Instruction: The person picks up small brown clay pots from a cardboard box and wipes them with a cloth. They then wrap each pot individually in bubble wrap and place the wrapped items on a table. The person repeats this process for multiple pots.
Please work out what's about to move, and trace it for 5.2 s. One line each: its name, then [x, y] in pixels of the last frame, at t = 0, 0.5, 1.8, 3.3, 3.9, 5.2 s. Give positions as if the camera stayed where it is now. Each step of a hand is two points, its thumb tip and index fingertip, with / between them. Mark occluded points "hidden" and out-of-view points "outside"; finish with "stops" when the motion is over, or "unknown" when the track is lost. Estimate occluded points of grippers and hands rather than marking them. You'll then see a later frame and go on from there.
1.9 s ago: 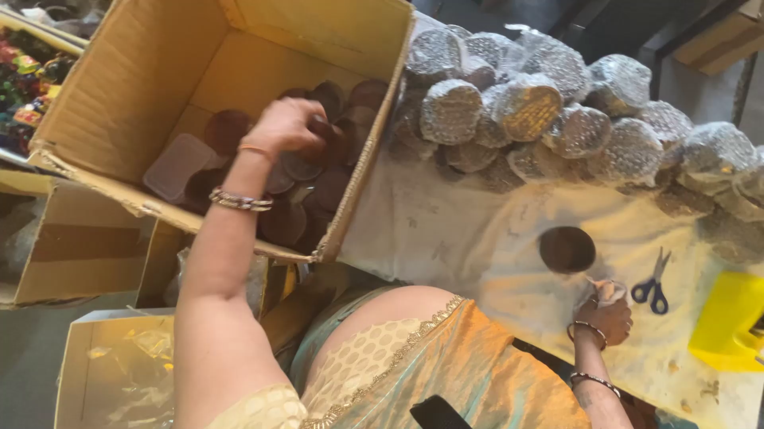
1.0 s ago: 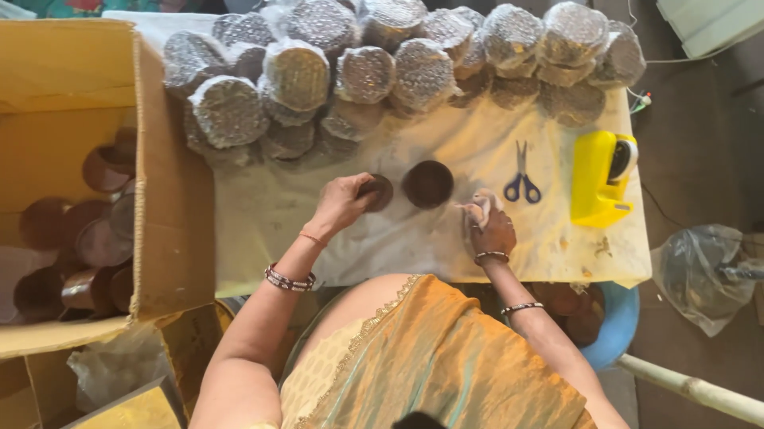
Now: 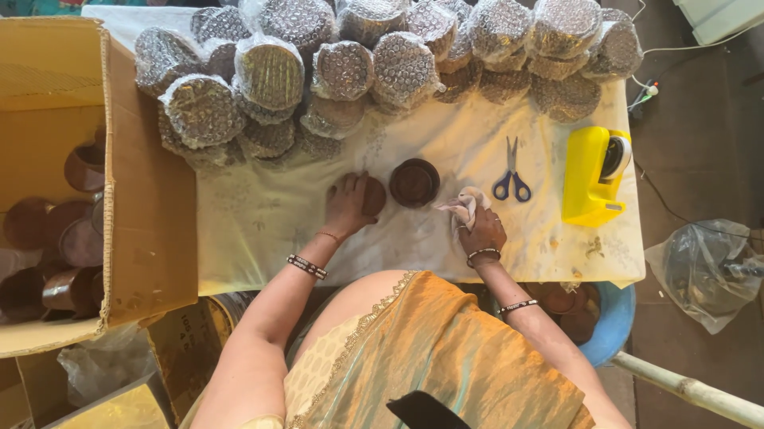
small brown pot: [414, 184] [414, 184] [414, 184] [412, 200] [412, 205] [412, 207]
round brown lid: [369, 197] [398, 178] [418, 180] [415, 193] [414, 200] [452, 193]
smaller dark brown disc: [414, 184] [414, 184] hidden hidden hidden [412, 208]
left hand: [376, 223]/[365, 172] [396, 182]/[397, 171] [407, 190]/[418, 167] [389, 200]/[390, 175] [390, 204]/[392, 183] [408, 215]/[402, 188]
right hand: [461, 224]/[473, 208] [458, 220]/[474, 209] [460, 224]/[474, 201] [430, 192]/[438, 177] [431, 199]/[432, 186] [468, 197]/[470, 186]

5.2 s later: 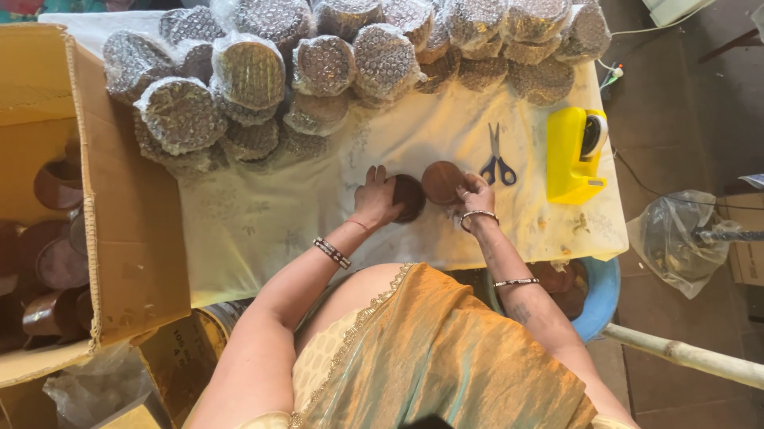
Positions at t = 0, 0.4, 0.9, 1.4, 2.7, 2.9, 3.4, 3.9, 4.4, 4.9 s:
small brown pot: [405, 199] [403, 197] [394, 202] [409, 193] [443, 188] [427, 192] [404, 200] stops
round brown lid: [443, 182] [441, 183] [438, 181] [444, 179] [444, 179] [444, 179] [440, 180] [445, 172] [405, 196] [405, 198]
smaller dark brown disc: [405, 200] [403, 198] [394, 203] hidden [396, 212] [379, 197] [345, 198] stops
left hand: [401, 208]/[393, 180] [403, 213]/[391, 186] [376, 187]/[386, 166] [389, 182]/[395, 163] [389, 213]/[396, 194] [373, 199]/[371, 188] [333, 196]/[332, 193] stops
right hand: [459, 185]/[460, 174] [456, 188]/[458, 178] [460, 183]/[461, 178] [427, 177]/[407, 167] [471, 171]/[448, 169] [454, 174]/[433, 173] [442, 185]/[455, 159] [451, 169]/[457, 161] [432, 190]/[437, 180] [426, 188]/[428, 181]

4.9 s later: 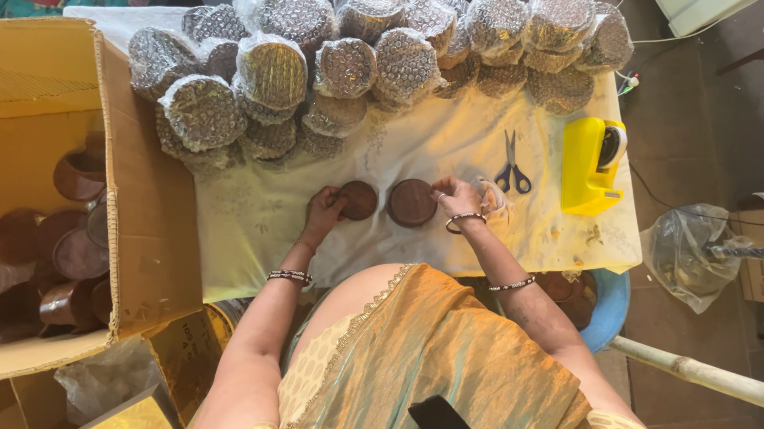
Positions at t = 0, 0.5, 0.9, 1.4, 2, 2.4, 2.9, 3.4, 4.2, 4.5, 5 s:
round brown lid: [413, 201] [415, 198] [415, 199] [415, 199] [454, 176] [443, 180] [418, 199] [416, 199] stops
smaller dark brown disc: [357, 200] [357, 199] [358, 201] [359, 200] [408, 196] [416, 205] hidden hidden hidden hidden hidden
left hand: [346, 196]/[345, 195] [347, 196]/[345, 195] [347, 196]/[346, 196] [347, 196]/[346, 195] [405, 207]/[410, 195] [389, 203]/[395, 190] [393, 206]/[395, 185] [397, 214]/[396, 183] [399, 210]/[404, 184] stops
right hand: [434, 193]/[437, 186] [436, 191]/[437, 187] [436, 192]/[438, 183] [431, 193]/[432, 187] [471, 175]/[474, 172] [464, 178]/[465, 173] [438, 196]/[441, 192] [436, 201]/[440, 195] [433, 197]/[436, 189] stops

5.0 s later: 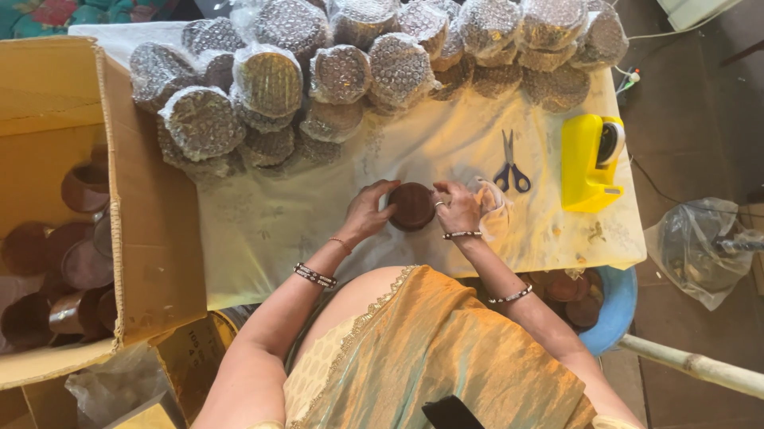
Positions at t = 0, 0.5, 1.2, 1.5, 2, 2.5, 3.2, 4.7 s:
small brown pot: [411, 207] [417, 188] [417, 188] [417, 188] [417, 188] [417, 188] [417, 188] [485, 185]
round brown lid: [411, 204] [418, 186] [418, 186] [418, 186] [418, 186] [418, 186] [418, 186] [487, 181]
clear bubble wrap sheet: hidden hidden [108, 345] [108, 345] [108, 345] [119, 334] outside [352, 201]
left hand: [395, 208]/[398, 183] [408, 214]/[413, 198] [405, 216]/[407, 210] [387, 224]/[390, 205] [68, 415]/[104, 378] [83, 359]/[104, 335] outside [386, 226]/[394, 223]
right hand: [432, 194]/[436, 186] [401, 210]/[387, 189] [398, 215]/[376, 211] [385, 195]/[363, 205] [370, 219]/[367, 219] [362, 222]/[361, 226] [361, 222]/[361, 226] [457, 204]/[453, 184]

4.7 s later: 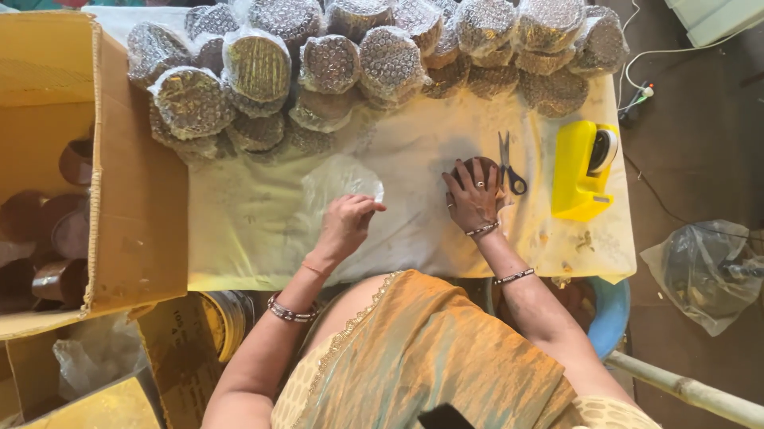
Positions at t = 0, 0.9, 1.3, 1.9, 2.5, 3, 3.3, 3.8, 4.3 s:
small brown pot: [477, 179] [463, 173] stops
clear bubble wrap sheet: [343, 187] [393, 165] [369, 171] [373, 186] [379, 181] [355, 169] [347, 170] [356, 182] [354, 201]
left hand: [374, 213]/[381, 210] [371, 187]/[358, 168] [352, 179]/[354, 166] [352, 185]/[371, 169] [338, 154]/[355, 147] [326, 121]/[335, 126] [280, 111]/[296, 121] [373, 187]/[380, 155] [360, 178]/[362, 161]
right hand: [449, 197]/[446, 176] [428, 190]/[428, 177] [402, 197]/[405, 181] [396, 176]/[389, 163] [430, 157]/[431, 159] [382, 198]/[394, 178] [404, 188]/[412, 187] [386, 177]/[394, 173] [395, 177]/[401, 170]

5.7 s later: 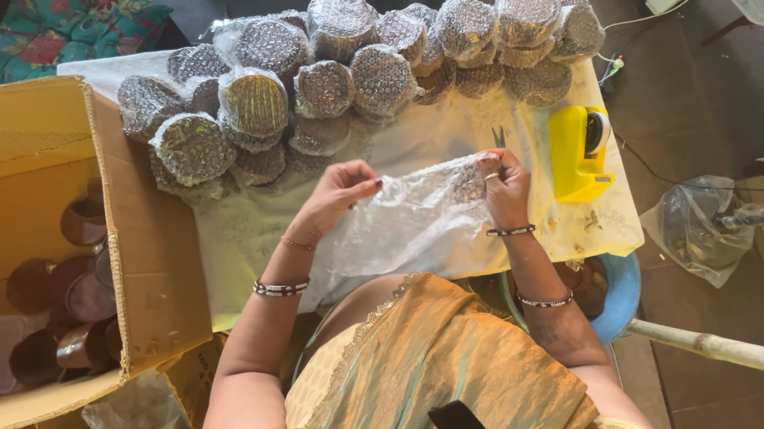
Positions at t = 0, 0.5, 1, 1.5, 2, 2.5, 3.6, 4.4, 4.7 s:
small brown pot: [473, 182] [473, 182] [473, 182] [473, 182] [473, 182] [477, 174] [506, 179] stops
round brown lid: [476, 179] [476, 179] [476, 179] [476, 179] [476, 179] [479, 169] [511, 176] stops
pale pink wiping cloth: [506, 206] [506, 206] [506, 206] [520, 199] [583, 134] [537, 152] stops
clear bubble wrap sheet: [414, 214] [404, 214] [364, 228] [262, 210] [307, 215] [321, 204] [407, 186] [397, 201] [407, 204]
left hand: [377, 183]/[375, 187] [354, 158]/[347, 163] [289, 144]/[288, 150] [331, 165]/[329, 169] [385, 212]/[378, 210] [391, 221]/[387, 220] [395, 230]/[399, 215] [376, 204]/[397, 196] [371, 209]/[379, 197]
right hand: [484, 157]/[479, 162] [479, 159]/[478, 163] [466, 200]/[471, 193] [528, 206]/[520, 194] [597, 160]/[602, 145] [456, 190]/[463, 162] [468, 177]/[463, 165] [436, 190]/[427, 187] [452, 184]/[452, 181]

